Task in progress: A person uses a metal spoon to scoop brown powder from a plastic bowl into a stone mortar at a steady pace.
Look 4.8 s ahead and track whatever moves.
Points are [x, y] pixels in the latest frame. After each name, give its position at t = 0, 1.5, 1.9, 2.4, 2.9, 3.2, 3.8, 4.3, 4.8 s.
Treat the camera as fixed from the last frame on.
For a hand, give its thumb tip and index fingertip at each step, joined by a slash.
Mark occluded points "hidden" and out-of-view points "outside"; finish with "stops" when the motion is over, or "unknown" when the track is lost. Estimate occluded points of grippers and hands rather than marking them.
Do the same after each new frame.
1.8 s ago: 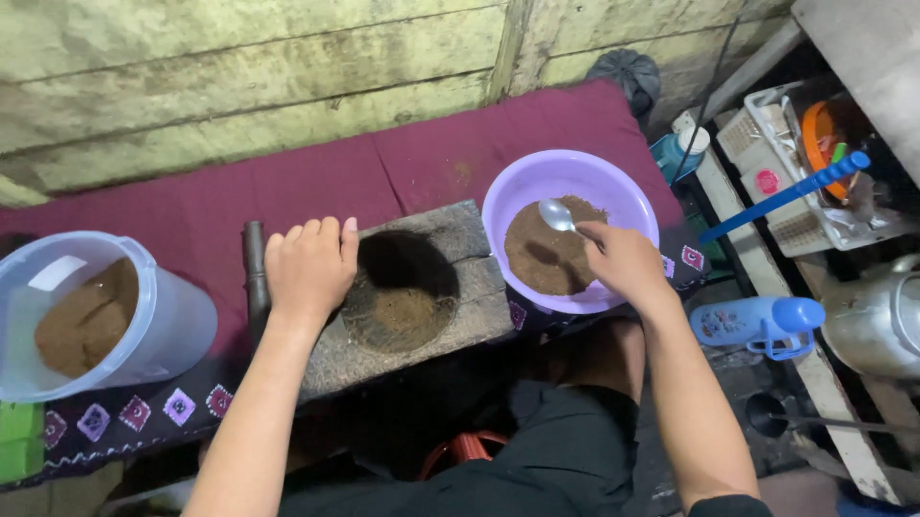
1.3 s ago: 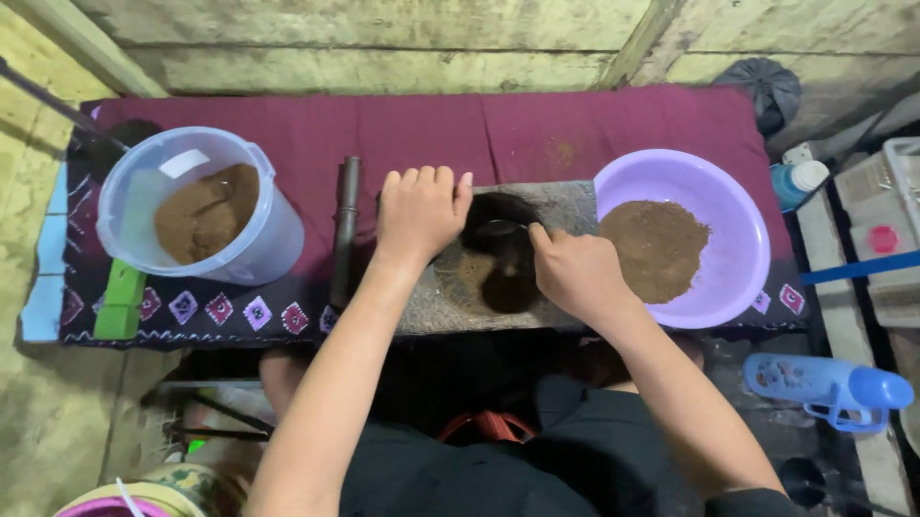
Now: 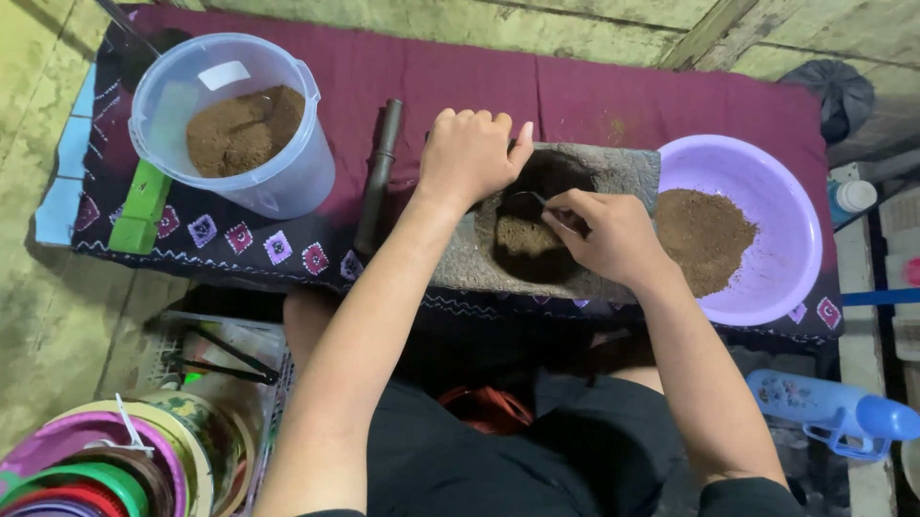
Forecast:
metal spoon: [546, 205] [533, 212] [532, 221] [529, 223] [537, 226] [535, 203] [543, 207] [556, 215] [539, 201]
right hand: [556, 218]/[555, 207] [544, 224]/[532, 215] [540, 233]/[532, 228] [537, 236]/[530, 236] [557, 232]/[545, 239] [550, 217]/[538, 208] [555, 216]/[548, 217] [576, 219]/[572, 237] [549, 210]/[541, 204]

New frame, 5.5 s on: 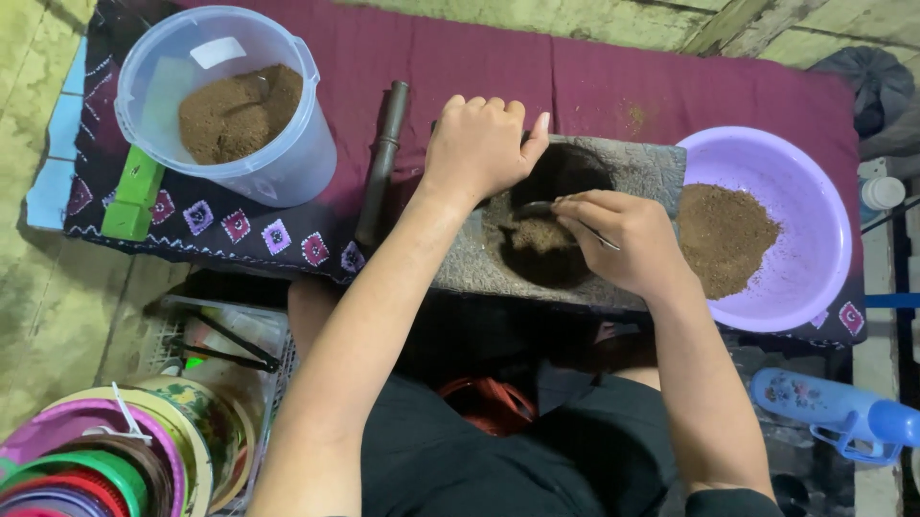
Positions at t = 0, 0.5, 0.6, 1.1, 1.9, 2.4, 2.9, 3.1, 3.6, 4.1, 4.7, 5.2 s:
metal spoon: [555, 211] [552, 225] [552, 218] [558, 228] [589, 234] [601, 244] [568, 259] [568, 249] [549, 249] [540, 250] [557, 211] [573, 221]
left hand: [545, 116]/[506, 136] [544, 118]/[506, 135] [544, 119]/[506, 136] [545, 115]/[506, 132] [548, 117]/[508, 132] [549, 119]/[510, 133] [549, 119]/[510, 130] [550, 118]/[512, 129] [549, 118]/[511, 128] [550, 116]/[510, 128] [549, 116]/[511, 124] [549, 116]/[515, 109]
right hand: [566, 217]/[555, 212] [571, 229]/[550, 235] [568, 222]/[551, 222] [572, 232]/[557, 233] [598, 246]/[590, 240] [626, 257]/[630, 258] [614, 274]/[608, 273] [599, 264]/[597, 269] [553, 257]/[564, 248] [547, 262]/[554, 267] [577, 234]/[566, 225] [601, 239]/[587, 231]

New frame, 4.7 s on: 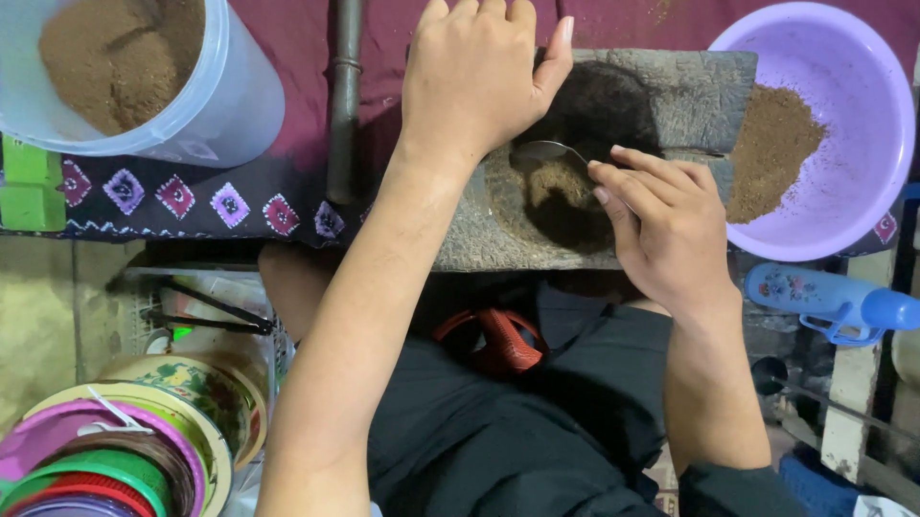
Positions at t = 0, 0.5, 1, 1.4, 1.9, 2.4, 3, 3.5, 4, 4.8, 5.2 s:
metal spoon: [578, 158] [600, 170] [597, 183] [589, 207] [578, 226] [859, 182] [897, 185] outside [643, 138] [597, 202] [607, 136]
rectangular stone mortar: [578, 158] [581, 161] [583, 161] [576, 162] [576, 156] [564, 160] [557, 162] [566, 163] [575, 152] stops
left hand: [568, 25]/[512, 39] [570, 25]/[517, 16] [571, 25]/[511, 45] [568, 25]/[511, 44] [569, 19]/[510, 44] [556, 32]/[505, 49] [550, 29]/[497, 53] [553, 33]/[501, 53] [565, 31]/[510, 43] [568, 17]/[511, 45] [567, 16]/[512, 39]
right hand: [605, 186]/[590, 176] [635, 190]/[619, 183] [636, 196]/[623, 189] [634, 214]/[619, 219] [628, 221]/[610, 245] [910, 203]/[878, 196] [858, 218]/[867, 212] [911, 231]/[909, 220] [648, 186]/[649, 162] [608, 215]/[602, 212] [628, 176]/[618, 160]

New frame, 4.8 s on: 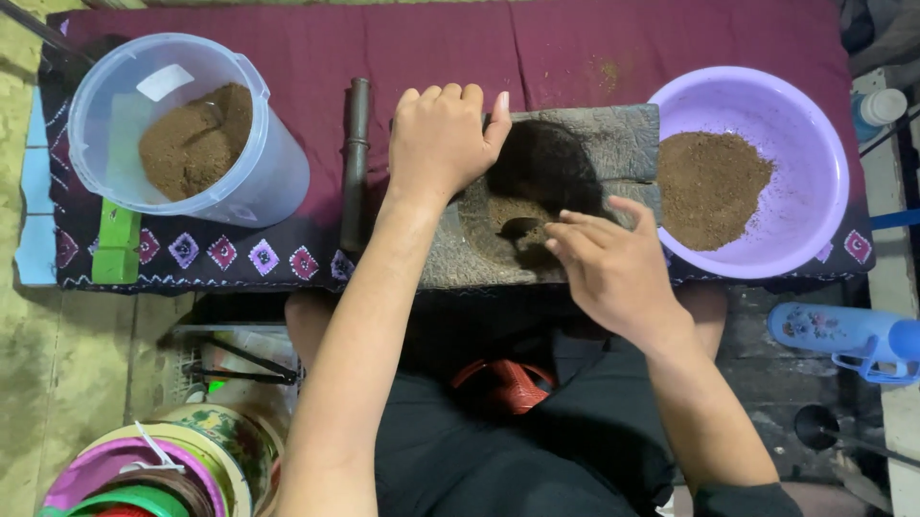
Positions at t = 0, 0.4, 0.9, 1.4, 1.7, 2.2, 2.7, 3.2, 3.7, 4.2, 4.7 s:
metal spoon: [543, 230] [547, 179] [551, 188] [555, 224] [566, 178] [547, 210] [527, 206] [545, 209] [544, 234] [532, 241] [603, 179]
right hand: [554, 239]/[548, 237] [567, 208]/[559, 196] [573, 216]/[563, 202] [580, 252]/[567, 238] [588, 209]/[583, 190] [569, 231]/[566, 220] [563, 225]/[544, 215] [603, 227]/[575, 214] [612, 243]/[586, 235] [582, 235]/[576, 238] [669, 192]/[656, 192]

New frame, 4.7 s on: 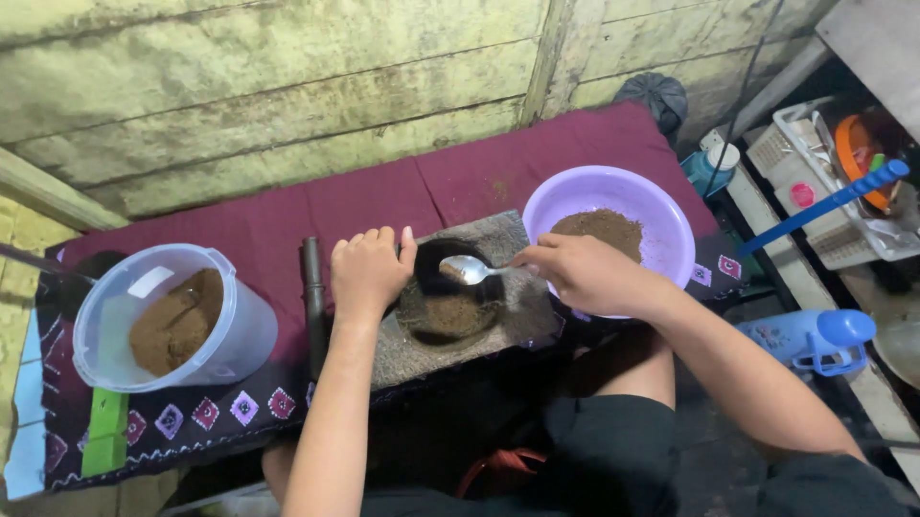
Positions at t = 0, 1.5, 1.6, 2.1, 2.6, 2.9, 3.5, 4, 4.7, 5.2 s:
metal spoon: [489, 270] [433, 285] [433, 299] [444, 306] [431, 309] [447, 306] [453, 308] [451, 330] [516, 277] [632, 253]
right hand: [535, 268]/[530, 269] [451, 291]/[447, 290] [443, 301]/[440, 301] [455, 312]/[447, 307] [447, 325]/[435, 318] [469, 313]/[461, 309] [476, 315]/[471, 314] [462, 339]/[469, 340] [551, 280]/[538, 283] [642, 276]/[635, 268]

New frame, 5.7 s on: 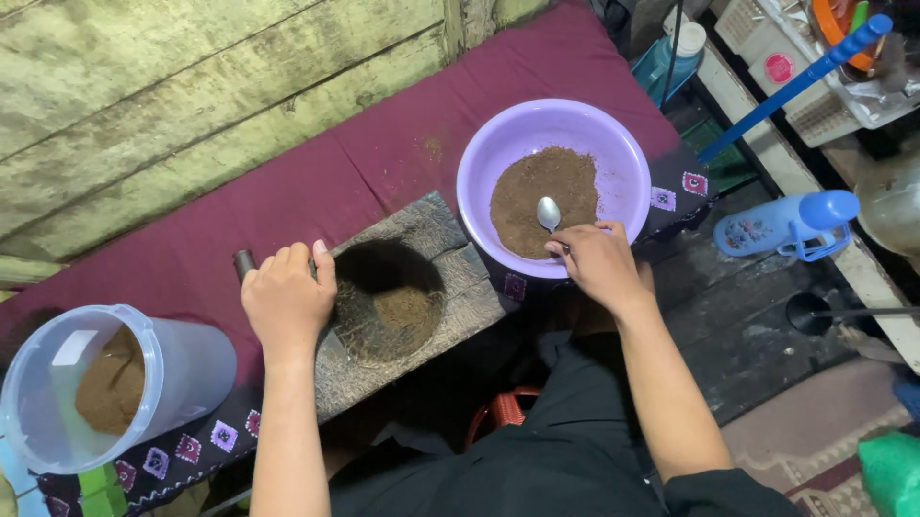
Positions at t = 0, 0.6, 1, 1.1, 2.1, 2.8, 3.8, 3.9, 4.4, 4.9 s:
metal spoon: [552, 224] [530, 216] [532, 220] [539, 215] [357, 290] [395, 293] [383, 291] [389, 289] [361, 284] [359, 278]
rectangular stone mortar: [388, 304] [388, 303] [387, 303] [388, 305] [378, 296] [390, 304] [383, 304] [386, 305] [384, 290] [379, 276]
left hand: [319, 247]/[307, 272] [319, 247]/[307, 273] [318, 247]/[306, 273] [320, 246]/[306, 273] [320, 243]/[305, 259] [326, 258]/[311, 269] [323, 255]/[308, 264] [322, 255]/[309, 264] [317, 240]/[308, 250] [317, 229]/[308, 241]
right hand: [552, 244]/[551, 240] [535, 243]/[528, 238] [541, 236]/[534, 229] [544, 235]/[537, 228] [360, 283]/[360, 285] [386, 287]/[387, 286] [378, 290]/[379, 290] [384, 286]/[388, 285] [362, 280]/[362, 274] [372, 280]/[371, 276]

